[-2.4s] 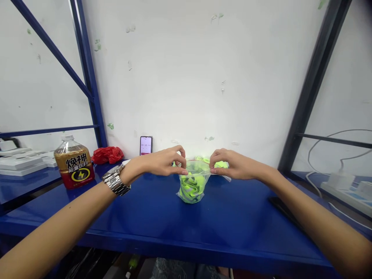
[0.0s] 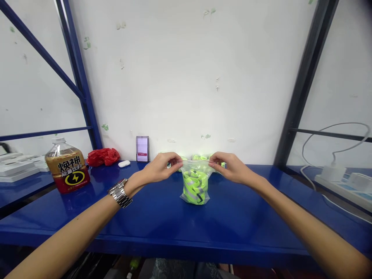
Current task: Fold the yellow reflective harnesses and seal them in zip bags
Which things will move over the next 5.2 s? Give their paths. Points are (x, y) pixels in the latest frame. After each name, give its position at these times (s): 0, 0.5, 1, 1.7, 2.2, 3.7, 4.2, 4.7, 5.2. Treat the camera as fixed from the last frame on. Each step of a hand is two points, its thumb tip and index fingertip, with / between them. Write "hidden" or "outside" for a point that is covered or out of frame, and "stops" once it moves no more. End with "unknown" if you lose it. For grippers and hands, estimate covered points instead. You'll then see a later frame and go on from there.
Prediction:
zip bag with yellow reflective harness: (195, 183) (195, 184) (195, 184) (195, 185) (195, 186) (195, 187) (194, 191) (238, 151) (235, 165)
left hand: (182, 165)/(182, 165) (183, 165)/(182, 167) (186, 166)/(184, 168) (189, 166)/(188, 168) (192, 167)/(190, 169) (184, 168)/(181, 170) (192, 178)/(189, 178) (152, 171)/(153, 167) (148, 164)/(149, 167)
right hand: (211, 165)/(211, 166) (209, 165)/(209, 167) (206, 165)/(206, 168) (202, 167)/(203, 169) (199, 168)/(199, 170) (209, 167)/(200, 167) (200, 197)/(191, 181) (239, 158)/(241, 148) (235, 169)/(234, 161)

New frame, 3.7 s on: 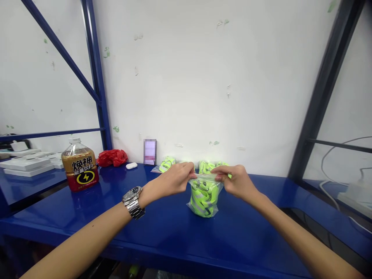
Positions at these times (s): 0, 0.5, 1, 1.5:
zip bag with yellow reflective harness: (205, 196) (205, 200) (251, 160) (246, 174)
left hand: (194, 175)/(191, 176) (203, 187)/(199, 185) (159, 174)/(160, 170) (156, 167)/(157, 170)
right hand: (220, 176)/(210, 174) (211, 208)/(201, 189) (251, 168)/(253, 156) (246, 179)/(245, 170)

